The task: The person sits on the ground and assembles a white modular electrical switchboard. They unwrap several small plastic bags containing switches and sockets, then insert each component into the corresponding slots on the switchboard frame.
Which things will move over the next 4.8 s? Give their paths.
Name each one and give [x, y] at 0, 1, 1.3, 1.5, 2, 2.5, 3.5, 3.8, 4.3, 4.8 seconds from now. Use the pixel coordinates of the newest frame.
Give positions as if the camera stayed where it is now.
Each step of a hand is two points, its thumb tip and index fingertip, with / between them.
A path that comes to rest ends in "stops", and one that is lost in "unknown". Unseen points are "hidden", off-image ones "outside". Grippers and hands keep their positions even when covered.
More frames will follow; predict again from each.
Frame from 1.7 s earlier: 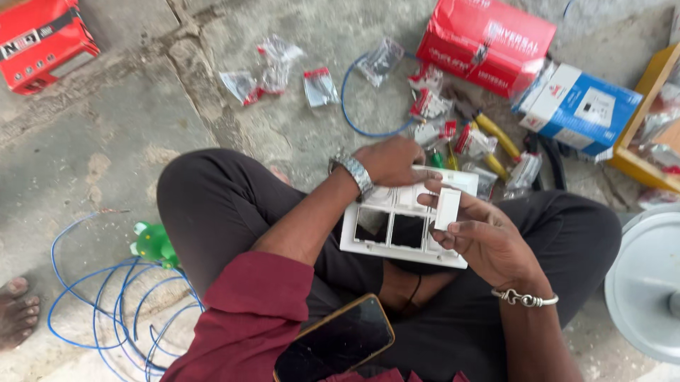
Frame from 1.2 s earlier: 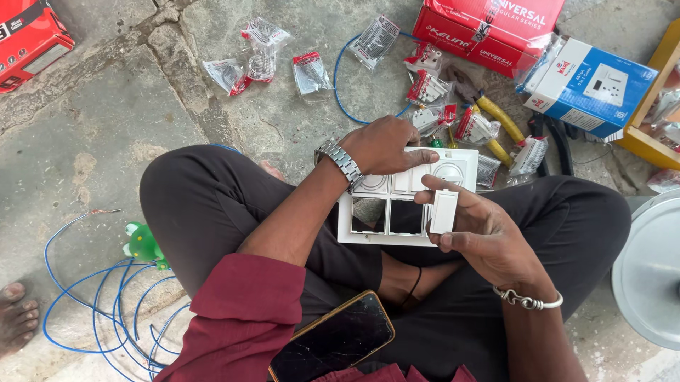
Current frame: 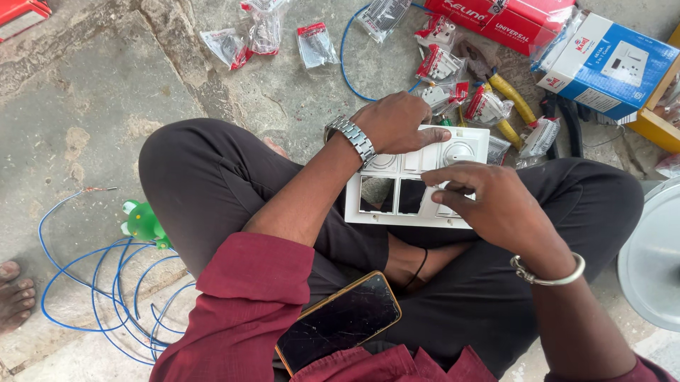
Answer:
white switch module: [439, 195] [419, 199] [419, 202] [417, 203] [418, 202] [424, 198] [423, 200] [416, 187] [415, 180] [415, 180]
white switch module: [438, 98] [438, 98] [438, 98] [438, 98] [438, 98] [438, 98] [438, 98] [438, 98] [420, 87] [436, 72]
clear plastic bag with red label: [444, 97] [444, 97] [444, 97] [444, 97] [444, 97] [444, 97] [444, 97] [444, 97] [426, 87] [440, 73]
left hand: [446, 140]/[414, 129] [447, 140]/[412, 132] [448, 145]/[410, 131] [447, 145]/[409, 130] [447, 147]/[413, 132] [446, 141]/[413, 134] [407, 154]/[379, 146] [384, 147]/[361, 138] [420, 94]/[399, 88] [439, 96]/[434, 69]
right hand: [435, 197]/[427, 179] [428, 187]/[434, 180] [420, 191]/[431, 187] [413, 188]/[433, 186] [418, 188]/[506, 130] [427, 195]/[487, 147] [426, 195]/[488, 145] [475, 112]/[487, 72] [442, 102]/[446, 87] [453, 85]/[460, 59]

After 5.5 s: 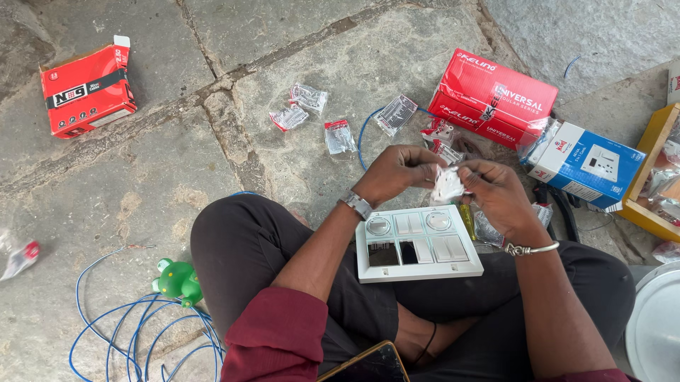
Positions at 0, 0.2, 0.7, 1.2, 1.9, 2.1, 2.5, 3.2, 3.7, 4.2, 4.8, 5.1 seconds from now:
white switch module: [448, 185] [451, 166] [455, 159] [411, 158] [429, 173] [438, 170] [436, 192] [461, 190] [430, 253] [408, 256] stops
clear plastic bag with red label: [447, 183] [449, 166] [450, 158] [469, 154] hidden hidden hidden hidden hidden hidden hidden hidden
left hand: [432, 171]/[439, 165] [424, 152]/[432, 155] [420, 142]/[428, 141] [407, 137]/[427, 148] [426, 156]/[430, 179] [429, 157]/[443, 177] [430, 172]/[438, 187] [424, 225]/[399, 205] [429, 215]/[409, 202] [431, 215]/[413, 199] [436, 216]/[407, 205] [439, 215]/[411, 201]
right hand: [464, 171]/[454, 173] [468, 162]/[461, 162] [476, 152]/[481, 145] [497, 151]/[505, 148] [435, 186]/[439, 163] [441, 179]/[440, 159] [438, 195]/[442, 183] [472, 176]/[461, 172] [442, 250]/[438, 239] [411, 255]/[414, 243] [411, 251]/[423, 247] [418, 253]/[471, 195]

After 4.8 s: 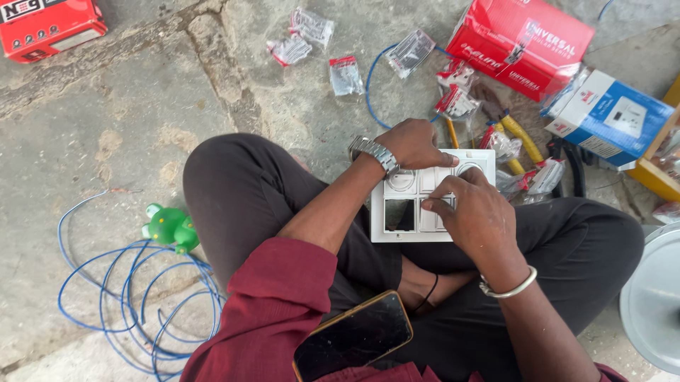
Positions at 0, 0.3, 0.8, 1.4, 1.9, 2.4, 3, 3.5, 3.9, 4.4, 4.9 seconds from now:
white modular switchboard frame: [433, 195] [434, 196] [435, 197] [446, 194] [473, 180] [473, 181] [477, 180] [469, 173] [463, 177] [395, 84] [404, 117]
white switch module: [442, 215] [444, 216] [444, 218] [455, 220] [468, 215] [463, 213] [474, 212] [471, 198] [468, 195] [423, 97] [420, 134]
white switch module: [428, 214] [429, 215] [429, 217] [439, 214] [452, 206] [450, 209] [460, 208] [454, 194] [448, 191] [402, 104] [401, 136]
left hand: [453, 168]/[420, 156] [457, 168]/[425, 151] [456, 170]/[427, 151] [424, 130]/[433, 140] [445, 185]/[449, 179] [443, 199]/[451, 180] [444, 205]/[453, 176] [449, 187]/[436, 173] [447, 191]/[426, 167] [383, 107]/[373, 88] [381, 132]/[359, 120]
right hand: [428, 204]/[440, 201] [432, 207]/[498, 146] [427, 210]/[486, 150] [446, 211]/[489, 148] [463, 204]/[471, 190] [464, 202]/[469, 195] [470, 195]/[518, 143] [483, 181]/[536, 141] [495, 174]/[523, 149] [589, 109]/[596, 93] [499, 154]/[513, 124]

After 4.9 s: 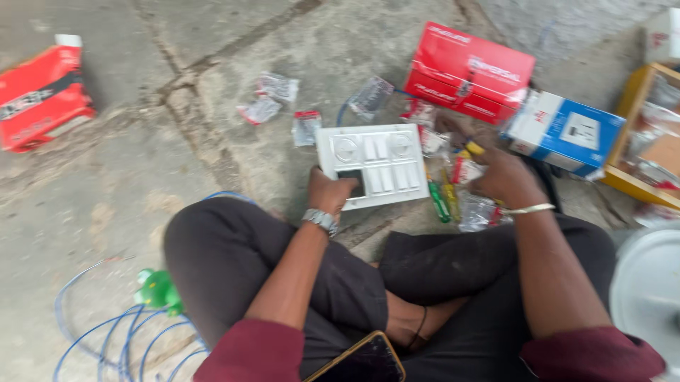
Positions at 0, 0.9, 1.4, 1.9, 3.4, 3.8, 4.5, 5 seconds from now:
white switch module: [467, 170] [409, 165] [412, 164] [412, 177] [410, 185] [401, 190] [415, 172] [412, 162]
clear plastic bag with red label: [465, 170] [405, 164] [409, 162] [412, 177] [412, 183] [402, 188] [416, 171] [412, 161]
left hand: [353, 180]/[332, 170] [401, 170]/[398, 153] [398, 166]/[399, 161] [415, 188]/[412, 169] [411, 176]/[409, 169] [400, 171]/[406, 173] [396, 164]/[394, 155] [404, 163]/[388, 145]
right hand: [469, 188]/[478, 159] [429, 170]/[423, 159] [441, 167]/[436, 160] [432, 176]/[428, 165] [421, 178]/[423, 168] [413, 176]/[413, 169] [440, 162]/[441, 158] [416, 179]/[429, 166]

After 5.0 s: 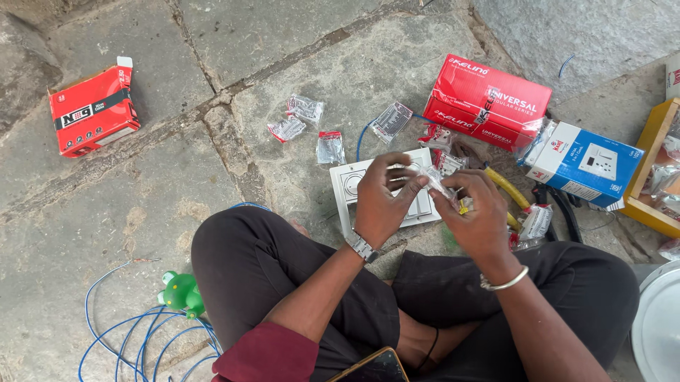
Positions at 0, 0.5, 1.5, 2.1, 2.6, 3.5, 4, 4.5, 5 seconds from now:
white switch module: [430, 179] [426, 186] hidden [419, 190] [421, 179] [432, 177] [423, 179] [429, 187] [433, 184]
clear plastic bag with red label: [430, 178] [426, 182] [427, 197] [422, 187] [425, 179] [431, 176] [420, 173] [270, 186] [270, 186]
left hand: [423, 179]/[407, 162] [418, 180]/[419, 170] [429, 198]/[428, 189] [417, 180]/[409, 176] [425, 182]/[418, 174] [423, 182]/[417, 180] [411, 163]/[405, 169] [388, 179]/[374, 137] [431, 192]/[433, 176]
right hand: [434, 195]/[447, 183] [432, 209]/[432, 179] [432, 198]/[433, 185] [443, 187]/[450, 173] [459, 182]/[460, 180] [447, 188]/[436, 179] [444, 192]/[429, 186] [452, 185]/[443, 193] [450, 186]/[441, 191]

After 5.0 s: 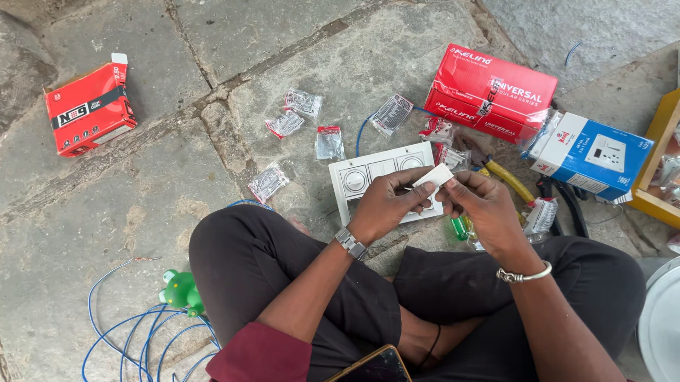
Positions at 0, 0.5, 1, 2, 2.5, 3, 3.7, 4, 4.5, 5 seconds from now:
white modular switchboard frame: [386, 186] [386, 186] [386, 186] [403, 182] stops
white switch module: [433, 179] [436, 179] [428, 200] [402, 202] [398, 202] [395, 204] [392, 205] [391, 206] [389, 204] [390, 200]
left hand: [432, 188]/[433, 172] [434, 190]/[428, 177] [422, 213]/[421, 177] [376, 145]/[375, 154] [377, 143]/[376, 156] [378, 146]/[378, 154] [377, 146]/[375, 156] stops
right hand: [452, 182]/[442, 187] [458, 181]/[450, 176] [427, 217]/[425, 191] [410, 205]/[407, 189] [405, 202]/[408, 191] [404, 196]/[400, 192] [385, 204]/[398, 191] [391, 196]/[397, 193] [391, 198]/[401, 191] [389, 211]/[411, 188]

